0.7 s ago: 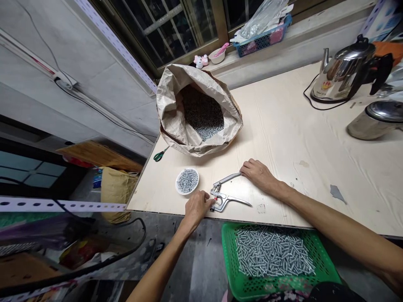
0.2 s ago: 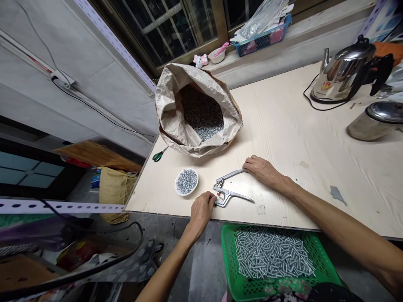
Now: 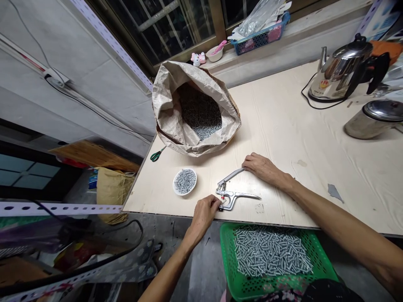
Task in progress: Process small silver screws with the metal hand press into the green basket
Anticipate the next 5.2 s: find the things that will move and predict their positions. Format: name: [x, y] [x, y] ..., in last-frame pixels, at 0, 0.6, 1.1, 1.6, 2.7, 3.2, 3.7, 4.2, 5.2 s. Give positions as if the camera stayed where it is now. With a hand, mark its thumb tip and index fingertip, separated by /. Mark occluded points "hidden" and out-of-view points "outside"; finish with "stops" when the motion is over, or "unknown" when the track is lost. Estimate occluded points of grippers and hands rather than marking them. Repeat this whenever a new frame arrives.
metal hand press: [230, 191] [242, 184] [242, 186] [242, 185] [234, 191] [234, 191] [240, 185] [242, 185] [243, 189]
small silver screw: hidden hidden hidden [185, 180] [201, 188] [203, 204] [232, 195] [232, 197] [233, 203]
left hand: [219, 199]/[219, 205] [227, 200]/[230, 201] [191, 180]/[192, 179] [186, 179]/[187, 181] [197, 187]/[200, 187] [202, 199]/[204, 202] [231, 192]/[230, 195] [234, 195]/[229, 203] [238, 201]/[231, 210]
right hand: [244, 166]/[245, 171] [253, 160]/[253, 164] [252, 160]/[252, 164] [252, 160]/[252, 163] [199, 188]/[206, 191] [201, 177]/[199, 178] [254, 186]/[253, 191] [253, 185]/[253, 191] [257, 194]/[248, 174]

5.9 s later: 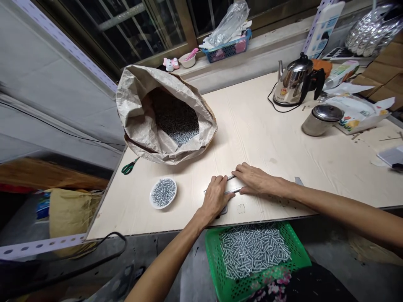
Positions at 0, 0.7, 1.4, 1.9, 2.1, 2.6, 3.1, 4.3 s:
metal hand press: [229, 189] [216, 194] [219, 198] [219, 194] [218, 194] [218, 193] [219, 193] [215, 197]
left hand: [233, 192]/[231, 179] [238, 200]/[241, 193] [210, 205]/[208, 209] [209, 210]/[210, 216] [205, 218]/[208, 215] [164, 188]/[165, 187] [163, 187]/[166, 188] [183, 206]/[188, 205]
right hand: [240, 191]/[236, 180] [235, 171]/[233, 172] [233, 199]/[234, 200] [233, 196]/[236, 199] [233, 196]/[236, 198] [233, 195]/[235, 198] [232, 196]/[234, 198] [186, 202]/[187, 204]

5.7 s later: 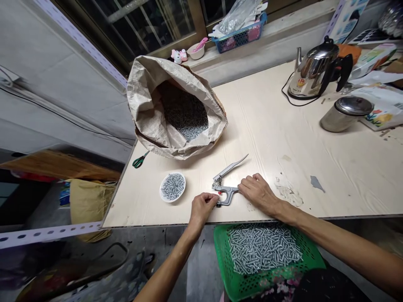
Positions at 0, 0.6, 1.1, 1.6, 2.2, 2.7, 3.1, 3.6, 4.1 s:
metal hand press: [228, 188] [229, 190] [229, 190] [235, 187] [224, 192] stops
left hand: [219, 196]/[218, 199] [221, 200]/[218, 207] [220, 200]/[217, 208] [238, 192]/[237, 177] [243, 199]/[245, 189] [219, 199]/[215, 200] [212, 201]/[212, 205] [175, 182]/[176, 184] [176, 183]/[178, 184]
right hand: [240, 186]/[243, 191] [243, 198]/[231, 168] [243, 194]/[239, 179] [245, 192]/[242, 179] [243, 181]/[240, 173] [241, 167]/[238, 171] [239, 167]/[237, 172] [240, 167]/[236, 172] [233, 180]/[231, 179]

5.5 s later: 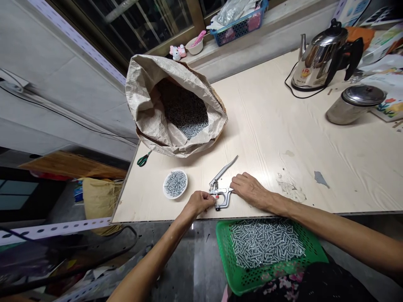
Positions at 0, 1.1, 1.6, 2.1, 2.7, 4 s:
metal hand press: [225, 189] [226, 189] [227, 189] [226, 188] [232, 181] [221, 192]
left hand: [218, 201]/[213, 205] [223, 202]/[215, 206] [223, 201]/[217, 207] [223, 200]/[215, 208] [233, 185]/[231, 166] [249, 195]/[252, 184]
right hand: [232, 188]/[235, 191] [233, 191]/[234, 189] [240, 194]/[226, 167] [239, 191]/[230, 172] [241, 185]/[234, 171] [230, 152]/[231, 157]

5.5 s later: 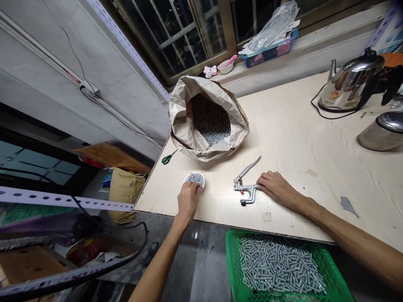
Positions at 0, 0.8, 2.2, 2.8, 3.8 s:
small silver screw: hidden [219, 192] [236, 198] [237, 202] hidden
left hand: [200, 188]/[201, 189] [217, 191]/[218, 190] [238, 197]/[236, 198] [241, 201]/[237, 204] [254, 197]/[253, 179]
right hand: [257, 186]/[259, 188] [253, 190]/[257, 190] [256, 189]/[257, 193] [254, 191]/[256, 193] [258, 200]/[252, 182]

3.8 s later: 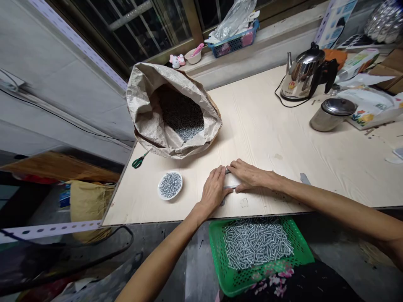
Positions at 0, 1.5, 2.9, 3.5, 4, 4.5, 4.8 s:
metal hand press: [229, 184] [222, 193] [221, 195] [221, 193] [221, 194] [223, 197] [224, 197]
small silver screw: hidden hidden hidden [213, 201] [213, 204] [215, 209] [215, 210]
left hand: [231, 188]/[229, 171] [214, 201]/[210, 207] [170, 177]/[173, 178] [213, 199]/[213, 202] [214, 202]/[213, 205] [218, 207]/[211, 218] [218, 207]/[207, 217]
right hand: [236, 190]/[228, 174] [233, 167]/[229, 170] [233, 168]/[228, 172] [234, 165]/[231, 169] [234, 164]/[230, 168] [234, 167]/[231, 171] [232, 186]/[228, 173]

